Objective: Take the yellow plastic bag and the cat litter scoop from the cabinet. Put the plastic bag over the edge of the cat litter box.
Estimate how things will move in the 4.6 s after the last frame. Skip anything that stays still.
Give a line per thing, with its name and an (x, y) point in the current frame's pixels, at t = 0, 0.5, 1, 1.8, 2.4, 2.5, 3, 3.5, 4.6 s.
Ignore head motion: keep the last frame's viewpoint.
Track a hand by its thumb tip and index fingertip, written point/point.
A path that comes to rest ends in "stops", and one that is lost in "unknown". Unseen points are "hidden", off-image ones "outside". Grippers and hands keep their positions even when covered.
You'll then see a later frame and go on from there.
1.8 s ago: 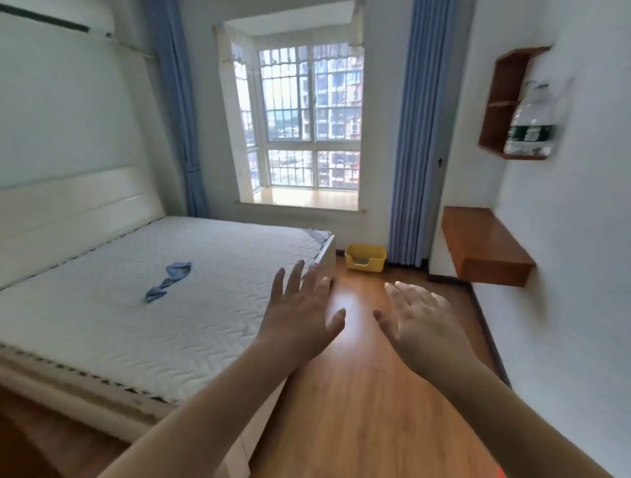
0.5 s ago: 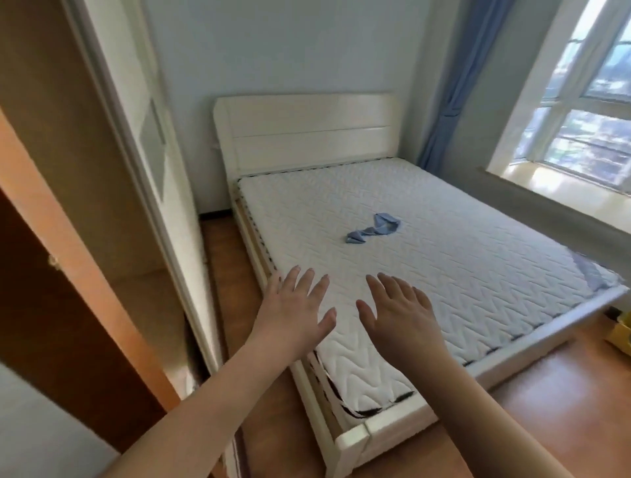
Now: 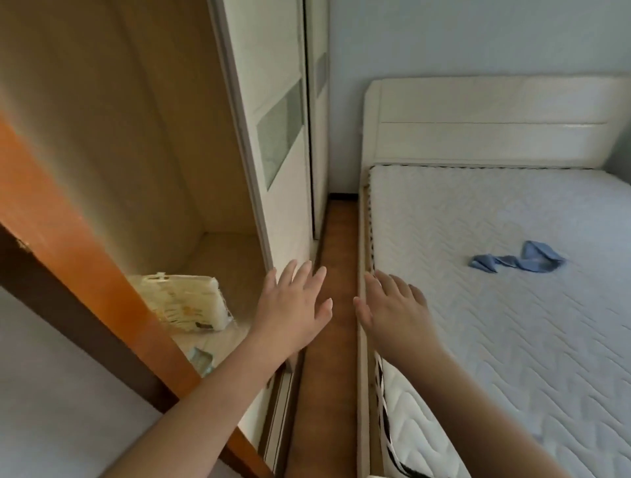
yellow plastic bag: hidden (165, 390) (165, 390) (165, 390) (165, 390) (165, 390) (174, 381) (206, 357) (305, 315)
light blue litter scoop: (200, 363) (200, 363) (200, 363) (200, 363) (200, 363) (200, 363) (203, 363) (240, 344) (346, 327)
left hand: (330, 296)/(323, 261) (264, 298)/(252, 280) (260, 318)/(242, 311) (225, 336)/(200, 335) (195, 377)/(177, 377) (196, 383)/(180, 382) (206, 375)/(184, 381) (246, 354)/(224, 355) (325, 355)/(318, 326)
right hand: (357, 296)/(366, 275) (280, 289)/(285, 269) (259, 291)/(257, 275) (216, 315)/(205, 313) (220, 364)/(206, 365) (223, 370)/(209, 372) (224, 375)/(224, 376) (260, 340)/(255, 340) (362, 366)/(351, 355)

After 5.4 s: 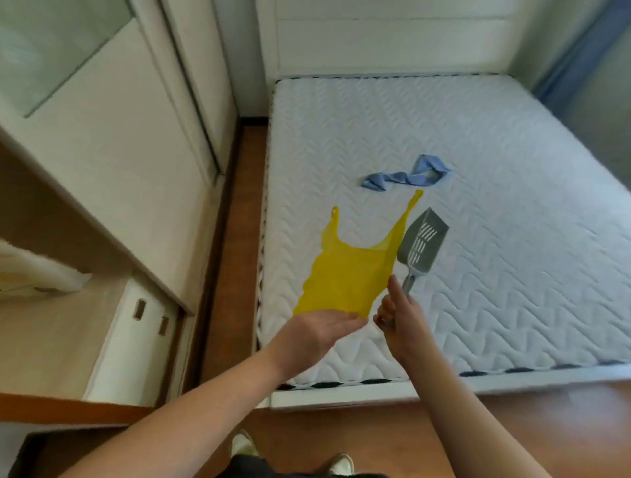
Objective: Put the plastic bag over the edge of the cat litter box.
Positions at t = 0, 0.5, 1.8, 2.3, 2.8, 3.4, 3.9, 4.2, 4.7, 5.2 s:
yellow plastic bag: (347, 276) (481, 334) outside outside outside outside outside outside outside outside
light blue litter scoop: (420, 250) (605, 314) outside outside outside outside outside outside outside outside
left hand: (340, 329)/(363, 319) (488, 296)/(487, 334) outside outside outside outside outside outside outside outside
right hand: (389, 276)/(381, 285) (527, 334)/(525, 334) outside outside outside outside outside outside outside outside

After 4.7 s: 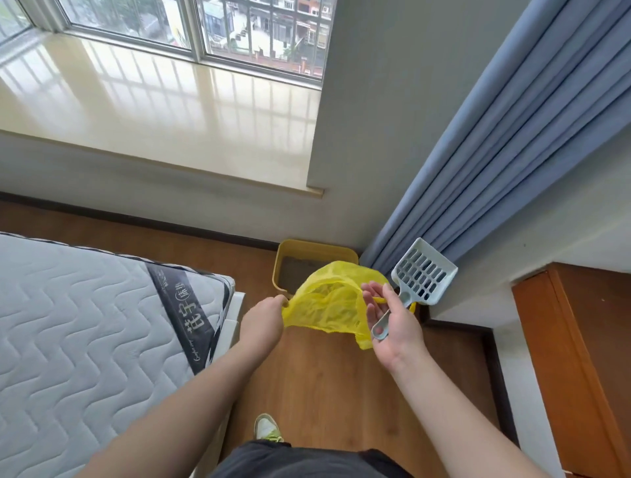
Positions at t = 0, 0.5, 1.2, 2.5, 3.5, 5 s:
yellow plastic bag: (333, 302) (333, 308) (345, 302) (314, 319) (293, 320) (300, 321)
light blue litter scoop: (420, 280) (403, 324) (365, 276) (330, 303) (322, 306) (301, 345)
left hand: (274, 314)/(286, 297) (292, 287)/(301, 295) (301, 268)/(296, 279) (295, 327)/(304, 303) (281, 323)/(285, 299) (290, 316)/(294, 300)
right hand: (383, 285)/(370, 285) (384, 331)/(364, 348) (370, 299)/(370, 301) (333, 319)/(328, 316) (327, 316)/(323, 315) (314, 337)/(309, 336)

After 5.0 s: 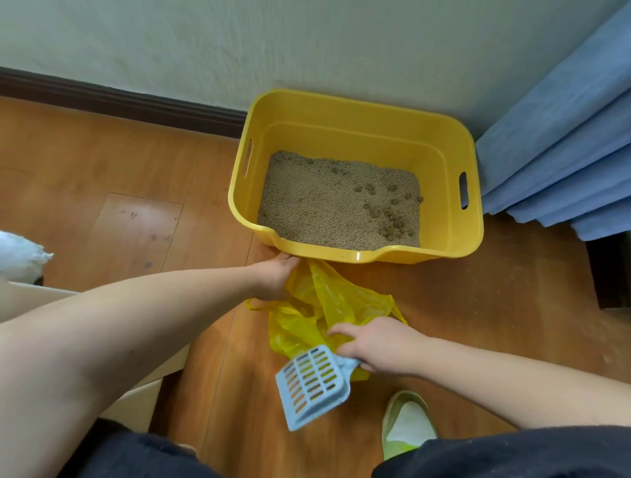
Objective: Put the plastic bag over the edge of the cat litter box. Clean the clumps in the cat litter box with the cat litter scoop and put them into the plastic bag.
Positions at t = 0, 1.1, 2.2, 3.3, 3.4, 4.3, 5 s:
yellow plastic bag: (315, 310) (302, 296) (324, 305) (316, 299) stops
light blue litter scoop: (317, 382) (337, 322) (372, 215) (416, 223) (411, 223) (367, 208) (375, 203)
left hand: (289, 295)/(299, 252) (288, 277)/(267, 280) (293, 285)/(290, 277) (283, 198)/(283, 179) stops
right hand: (356, 359)/(341, 354) (379, 302)/(359, 308) (381, 256)/(367, 252) (441, 215)/(439, 218) (435, 215)/(429, 214) (380, 217)/(376, 226) (400, 213)/(397, 224)

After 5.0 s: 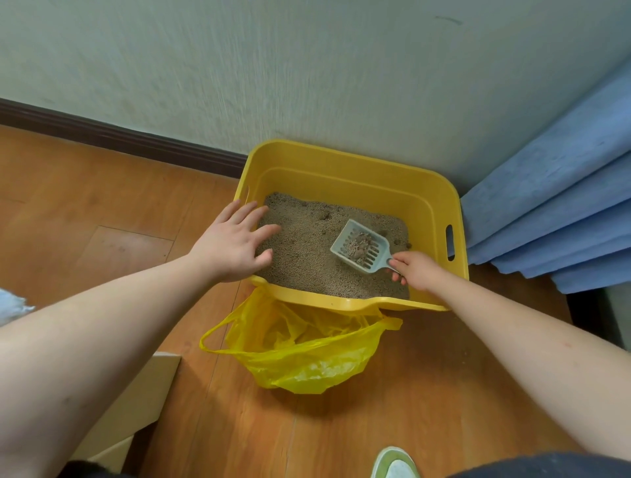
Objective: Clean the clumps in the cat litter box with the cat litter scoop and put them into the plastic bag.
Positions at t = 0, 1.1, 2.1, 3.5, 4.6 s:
light blue litter scoop: (365, 249) (323, 284) (302, 317) (404, 257) (399, 245)
right hand: (389, 260)/(386, 272) (352, 279)/(354, 289) (345, 313)/(347, 319) (425, 272)/(421, 275) (414, 264)/(409, 262)

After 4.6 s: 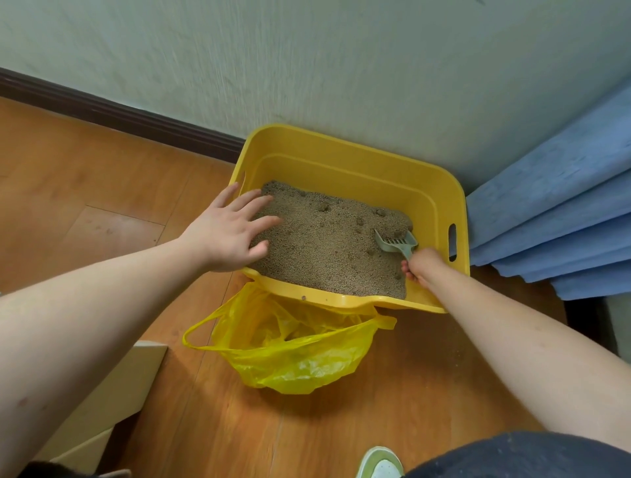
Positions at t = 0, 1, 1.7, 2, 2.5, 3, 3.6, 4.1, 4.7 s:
light blue litter scoop: (399, 242) (381, 228) (382, 223) (384, 235) (395, 274) (366, 245) (360, 228) (375, 227) (376, 219)
right hand: (413, 262)/(408, 260) (383, 258)/(379, 252) (397, 256)/(388, 251) (411, 261)/(402, 259) (421, 283)/(421, 289) (380, 259)/(377, 261) (365, 247)/(356, 246) (385, 252)/(377, 244) (374, 250)/(368, 244)

